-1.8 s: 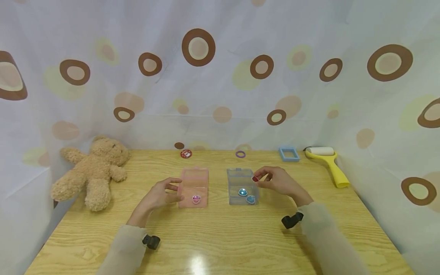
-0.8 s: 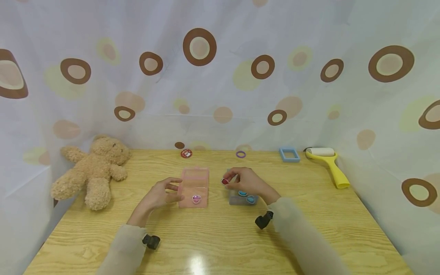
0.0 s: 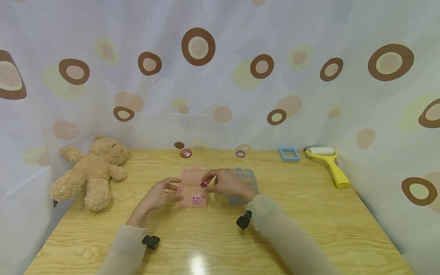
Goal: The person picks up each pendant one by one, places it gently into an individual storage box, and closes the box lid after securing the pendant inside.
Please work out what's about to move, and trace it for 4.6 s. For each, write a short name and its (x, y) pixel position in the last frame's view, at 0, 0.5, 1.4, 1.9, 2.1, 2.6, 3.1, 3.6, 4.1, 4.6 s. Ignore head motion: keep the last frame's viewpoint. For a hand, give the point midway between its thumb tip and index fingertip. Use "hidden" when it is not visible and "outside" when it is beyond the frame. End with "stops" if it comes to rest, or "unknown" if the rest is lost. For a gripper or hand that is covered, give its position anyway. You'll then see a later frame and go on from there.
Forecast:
pink gem pendant: (203, 185) (197, 188) (194, 193) (187, 197) stops
right hand: (209, 184) (202, 188) (201, 192) (201, 189) (202, 187) (206, 178) (209, 173) (210, 173) (211, 171) (213, 163)

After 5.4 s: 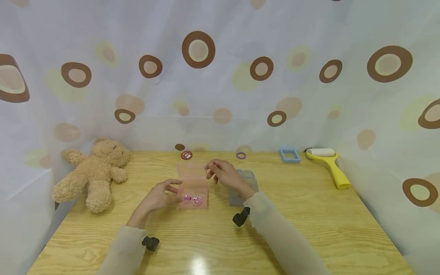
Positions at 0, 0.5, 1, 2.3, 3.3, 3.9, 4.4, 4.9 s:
left hand: (189, 188) (188, 188) (187, 187) (187, 180) (226, 183) (237, 187) stops
right hand: (212, 166) (210, 179) (209, 186) (225, 176) (252, 168) (257, 170) (256, 171) (258, 162)

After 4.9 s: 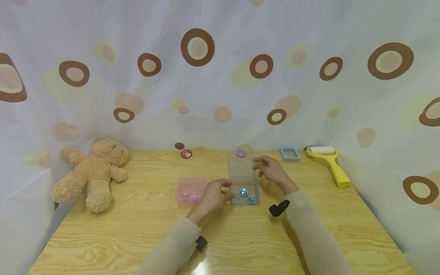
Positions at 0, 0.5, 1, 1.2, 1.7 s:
right hand: (258, 161) (262, 163) (260, 176) (260, 178) (259, 183)

